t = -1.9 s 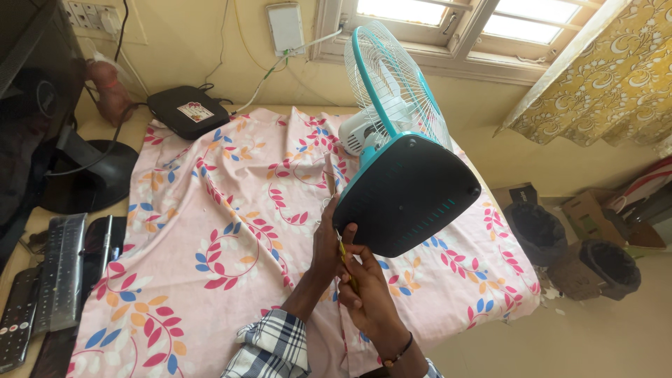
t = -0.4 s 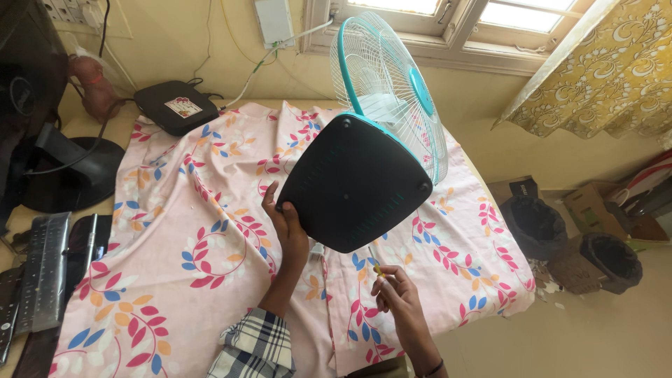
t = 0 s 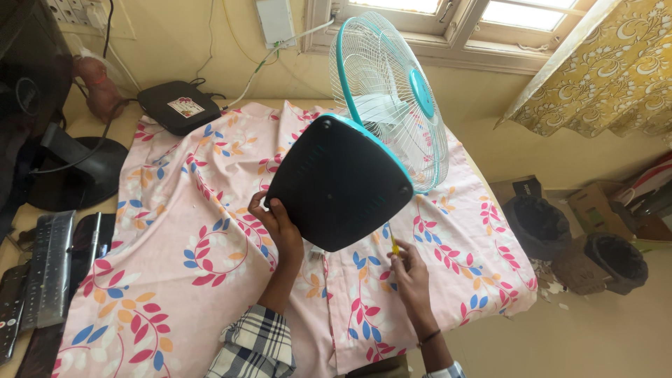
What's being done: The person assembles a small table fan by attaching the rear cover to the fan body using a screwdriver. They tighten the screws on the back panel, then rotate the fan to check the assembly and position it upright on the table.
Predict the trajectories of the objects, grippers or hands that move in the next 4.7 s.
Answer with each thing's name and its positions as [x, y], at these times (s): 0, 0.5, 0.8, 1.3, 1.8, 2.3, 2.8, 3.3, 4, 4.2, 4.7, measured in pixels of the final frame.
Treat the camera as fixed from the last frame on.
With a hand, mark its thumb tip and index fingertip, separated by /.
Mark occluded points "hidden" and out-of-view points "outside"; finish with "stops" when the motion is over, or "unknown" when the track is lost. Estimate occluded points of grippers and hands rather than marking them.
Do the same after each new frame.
teal and white table fan: [368, 142] [356, 136] [358, 138] [361, 137] [363, 137] [365, 142] [356, 136] [347, 128] [353, 127] [354, 123] [345, 118]
yellow screwdriver: [395, 246] [384, 234] [384, 234] [392, 234] stops
left hand: [272, 199]/[267, 190] [250, 196]/[246, 184] [245, 198]/[243, 187] [249, 201]/[234, 190] [281, 227]/[257, 212] [346, 245]/[282, 214] [307, 215]/[256, 195] [297, 201]/[249, 182] [299, 200]/[250, 181] [290, 191]/[247, 167] [276, 185]/[237, 158]
right hand: [393, 256]/[395, 240] [393, 242]/[393, 232] [392, 242]/[392, 232] [397, 240]/[398, 230] [403, 234]/[405, 224] [438, 203]/[434, 200] [430, 184]/[409, 189] [443, 162]/[421, 166] [433, 160]/[408, 154] [430, 160]/[411, 153] [419, 160]/[403, 157]

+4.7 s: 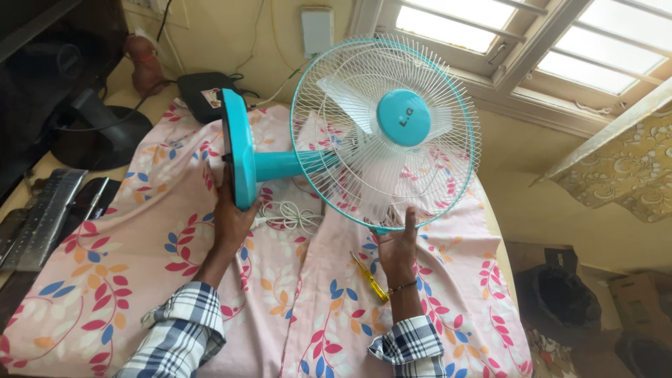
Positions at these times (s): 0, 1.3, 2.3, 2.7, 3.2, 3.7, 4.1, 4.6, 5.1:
bundled white power cord: [289, 217] [289, 217] [277, 219] [276, 228] [260, 230] [252, 243] [207, 231] [212, 226] [179, 210]
left hand: [261, 199]/[228, 165] [319, 225]/[308, 240] [298, 221]/[297, 207] [286, 235]/[284, 222] [252, 238]/[246, 226] [259, 244]/[252, 233] [228, 244]/[221, 238] [229, 241]/[222, 232] [205, 225]/[204, 213]
right hand: [413, 211]/[404, 202] [428, 212]/[410, 197] [427, 215]/[413, 203] [428, 215]/[415, 204] [425, 214]/[413, 204] [424, 214]/[410, 204] [423, 212]/[414, 201] [415, 213]/[412, 204] [416, 214]/[410, 203]

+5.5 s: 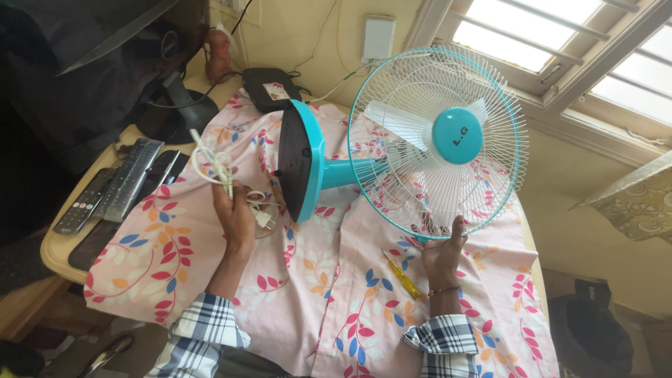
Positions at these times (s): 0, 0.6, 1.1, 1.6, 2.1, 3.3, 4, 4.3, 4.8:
teal and white table fan: [401, 160] [401, 157] [404, 161] [399, 166] [399, 161] [387, 166] [398, 166] [399, 169] [395, 166]
bundled white power cord: [223, 173] [252, 177] [278, 183] [282, 197] [281, 197] [272, 191] [278, 179] [282, 177] [280, 164]
left hand: [237, 184]/[235, 168] [263, 186]/[264, 176] [287, 187]/[269, 170] [311, 224]/[274, 186] [299, 225]/[273, 190] [312, 240]/[297, 209] [308, 210]/[283, 182] [312, 212]/[284, 180] [306, 203]/[280, 171]
right hand: [460, 216]/[456, 212] [457, 219]/[463, 220] [451, 222]/[463, 227] [462, 228]/[451, 218] [451, 226]/[456, 229] [419, 261]/[439, 249] [445, 246]/[443, 245] [438, 248]/[440, 247] [434, 248]/[432, 246]

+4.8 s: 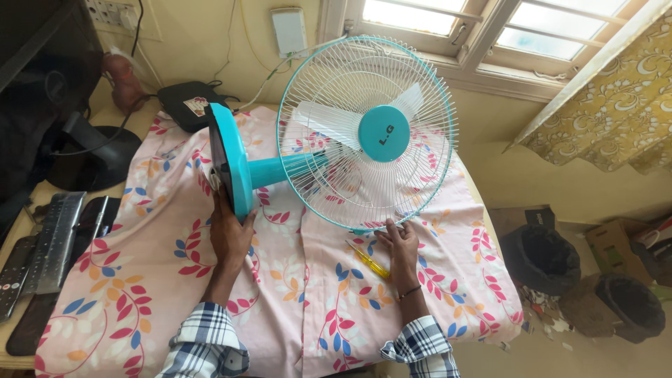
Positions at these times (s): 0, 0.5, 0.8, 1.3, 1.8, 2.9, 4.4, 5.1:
teal and white table fan: [334, 153] [333, 151] [333, 151] [335, 153] [335, 153] [331, 138] [334, 145] [330, 139]
bundled white power cord: [215, 181] [216, 191] [189, 217] stops
left hand: [256, 212]/[220, 186] [256, 218]/[211, 196] [265, 235]/[227, 209] [277, 246]/[248, 215] [303, 244]/[289, 217] [299, 166]/[301, 140] [288, 189]/[282, 172] [284, 184]/[279, 172]
right hand: [391, 221]/[390, 219] [376, 226]/[386, 223] [374, 228]/[384, 225] [391, 227]/[408, 217] [379, 231]/[382, 232] [399, 219]/[407, 200] [340, 199]/[341, 196] [312, 174]/[315, 167]

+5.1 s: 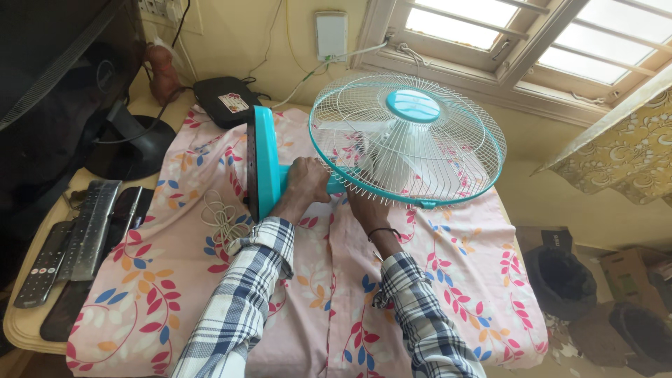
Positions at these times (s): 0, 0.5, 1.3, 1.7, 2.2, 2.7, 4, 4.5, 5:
right hand: [349, 188]/[352, 181] [352, 191]/[350, 182] [352, 191]/[356, 190] [348, 187]/[354, 180] [358, 195]/[359, 182] [365, 186]/[364, 172] [380, 224]/[385, 202] [373, 201]/[364, 183] [368, 179]/[359, 164]

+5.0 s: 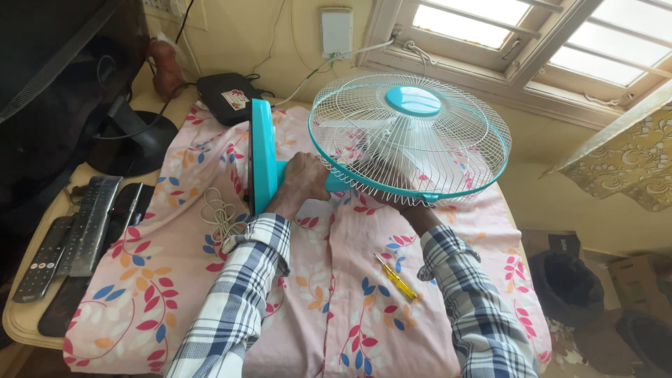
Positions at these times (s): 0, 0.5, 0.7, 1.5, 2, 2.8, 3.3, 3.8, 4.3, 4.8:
teal and white table fan: [373, 152] [373, 148] [373, 149] [368, 141] [364, 139] [362, 136] [362, 139] [363, 136] stops
left hand: [320, 194]/[317, 181] [320, 193]/[316, 180] [321, 193]/[317, 178] [322, 188]/[322, 172] [321, 187]/[320, 169] [324, 190]/[326, 162] stops
right hand: [369, 179]/[361, 163] [370, 182]/[362, 166] [365, 183]/[360, 168] [357, 172]/[353, 163] [356, 174]/[355, 165] [361, 191]/[364, 160] [369, 194]/[367, 167] [358, 172]/[352, 159] [357, 174]/[349, 162] [357, 173]/[341, 157]

